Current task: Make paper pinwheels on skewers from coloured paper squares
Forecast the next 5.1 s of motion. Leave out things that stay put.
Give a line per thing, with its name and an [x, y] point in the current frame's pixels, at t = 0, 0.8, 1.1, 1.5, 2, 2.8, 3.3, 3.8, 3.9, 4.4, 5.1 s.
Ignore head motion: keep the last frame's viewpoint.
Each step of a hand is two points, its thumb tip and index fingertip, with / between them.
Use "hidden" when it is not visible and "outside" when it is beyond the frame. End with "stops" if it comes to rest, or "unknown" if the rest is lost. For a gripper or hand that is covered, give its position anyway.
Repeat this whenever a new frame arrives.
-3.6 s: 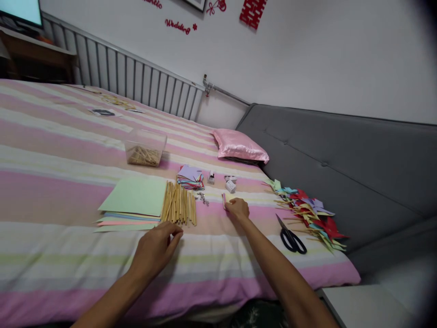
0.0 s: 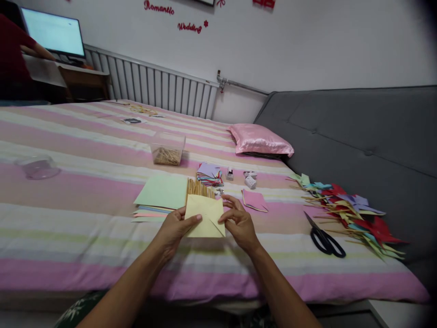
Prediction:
pale yellow paper square: [206, 216] [210, 218] [208, 211] [204, 220] [197, 218] [203, 223] [205, 226] [206, 228] [206, 228] [206, 229] [193, 214]
left hand: [205, 216]/[204, 210] [201, 226]/[209, 219] [192, 210]/[188, 190] [201, 209]/[204, 215] [199, 214]/[199, 214] [206, 219]/[206, 222] [209, 224]/[208, 228] [209, 226]/[206, 229] [209, 228]/[206, 229] [208, 231]/[206, 229] [193, 212]/[192, 211]
right hand: [222, 219]/[220, 223] [221, 213]/[213, 211] [220, 215]/[218, 211] [214, 222]/[213, 213] [218, 222]/[212, 207] [213, 224]/[217, 228] [212, 224]/[216, 227] [211, 226]/[217, 229] [211, 226]/[217, 229] [211, 227]/[216, 231] [209, 232]/[202, 222]

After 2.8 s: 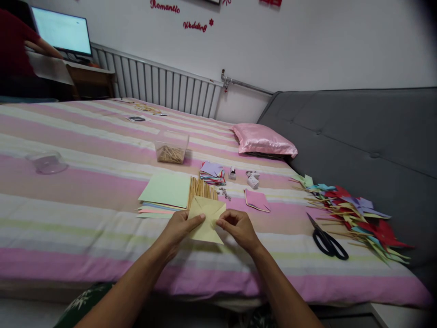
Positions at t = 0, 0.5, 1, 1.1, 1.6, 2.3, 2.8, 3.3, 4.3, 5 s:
pale yellow paper square: [207, 220] [209, 223] [209, 225] [209, 225] [209, 226] [196, 211] [200, 210] [204, 208] [204, 208] [213, 223]
left hand: [210, 216]/[209, 219] [212, 221]/[211, 225] [213, 223]/[210, 226] [213, 225]/[209, 226] [211, 228]/[210, 226] [197, 209]/[196, 208] [202, 211]/[202, 207] [205, 213]/[204, 211] [208, 213]/[206, 209] [210, 215]/[208, 224]
right hand: [216, 221]/[220, 225] [216, 221]/[219, 225] [214, 223]/[220, 226] [214, 223]/[220, 226] [214, 224]/[218, 228] [212, 229]/[205, 219] [206, 224]/[206, 225] [209, 218]/[212, 222] [212, 215]/[221, 218] [218, 224]/[218, 208]

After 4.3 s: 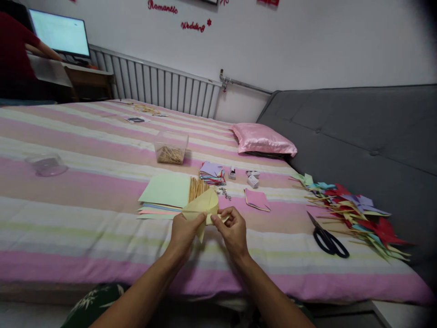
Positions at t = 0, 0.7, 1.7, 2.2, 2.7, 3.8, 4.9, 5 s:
pale yellow paper square: [204, 209] [214, 223] [212, 238] [195, 214] [199, 214] [200, 211] [205, 225] [205, 225]
left hand: [208, 213]/[206, 209] [210, 215]/[209, 224] [214, 238]/[214, 237] [197, 209]/[197, 206] [203, 212]/[202, 209] [204, 212]/[202, 211] [207, 223]/[210, 219] [206, 223]/[210, 220]
right hand: [213, 216]/[221, 218] [219, 224]/[218, 208] [215, 235]/[213, 218] [211, 232]/[205, 216] [205, 223]/[205, 226] [213, 215]/[212, 220] [220, 216]/[220, 204] [218, 220]/[216, 215]

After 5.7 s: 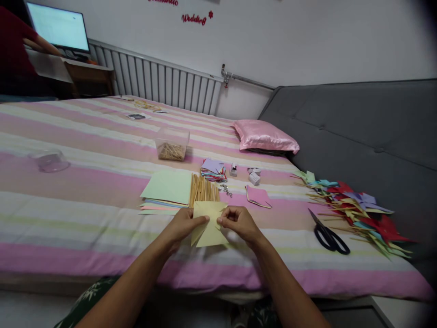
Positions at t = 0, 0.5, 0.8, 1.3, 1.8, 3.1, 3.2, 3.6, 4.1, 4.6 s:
pale yellow paper square: [210, 222] [210, 223] [207, 211] [206, 200] [214, 195] [215, 197] [215, 198] [217, 202] [220, 212] [219, 217]
left hand: [213, 218]/[214, 219] [213, 222]/[214, 217] [210, 210]/[209, 208] [208, 199]/[206, 195] [218, 195]/[216, 191] [219, 202]/[217, 200] [219, 200]/[217, 196] [222, 201]/[221, 196] [220, 203]/[219, 209] [222, 216]/[220, 213]
right hand: [218, 220]/[222, 222] [216, 219]/[221, 222] [221, 210]/[223, 195] [216, 219]/[211, 206] [219, 208]/[217, 204] [220, 202]/[223, 210] [220, 202]/[227, 207] [223, 201]/[232, 193] [224, 207]/[227, 194] [220, 213]/[224, 194]

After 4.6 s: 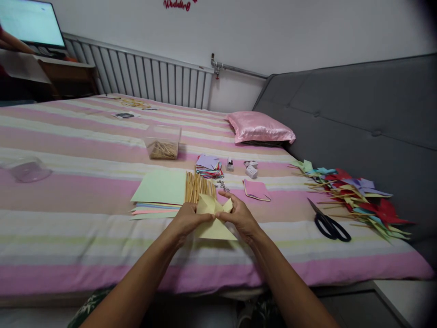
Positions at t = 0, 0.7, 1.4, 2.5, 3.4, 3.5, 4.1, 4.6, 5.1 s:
pale yellow paper square: [215, 218] [217, 221] [211, 213] [201, 202] [205, 198] stops
left hand: [218, 216]/[216, 214] [219, 222]/[218, 219] [212, 211]/[212, 210] [204, 199]/[204, 194] [210, 201]/[206, 205] [210, 201]/[207, 205] [211, 204]/[209, 204] [211, 204]/[207, 209] [208, 200]/[207, 199]
right hand: [216, 214]/[219, 192] [218, 205]/[221, 194] [220, 203]/[220, 196] [206, 218]/[203, 212] [212, 203]/[212, 208] [212, 203]/[212, 208] [211, 205]/[211, 209] [212, 206]/[211, 209] [212, 205]/[221, 196]

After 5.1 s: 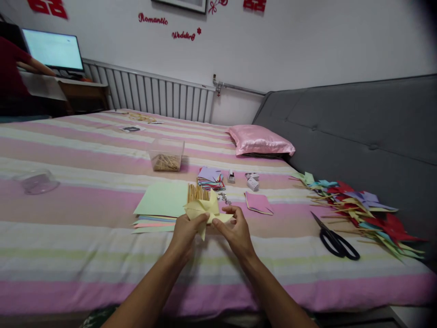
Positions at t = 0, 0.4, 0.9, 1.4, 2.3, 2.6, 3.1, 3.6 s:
pale yellow paper square: [208, 212] [214, 218] [214, 225] [215, 233] [198, 213] [202, 214] [206, 211] [209, 211]
left hand: [212, 214]/[211, 212] [218, 219]/[216, 218] [215, 217]/[213, 224] [217, 227]/[212, 233] [198, 210]/[198, 212] [202, 211]/[201, 215] [209, 213]/[205, 220] [212, 215]/[208, 221]
right hand: [216, 219]/[224, 209] [217, 217]/[218, 218] [219, 225]/[221, 225] [216, 227]/[216, 228] [218, 224]/[216, 212] [203, 230]/[200, 227] [211, 219]/[213, 225] [213, 216]/[216, 224]

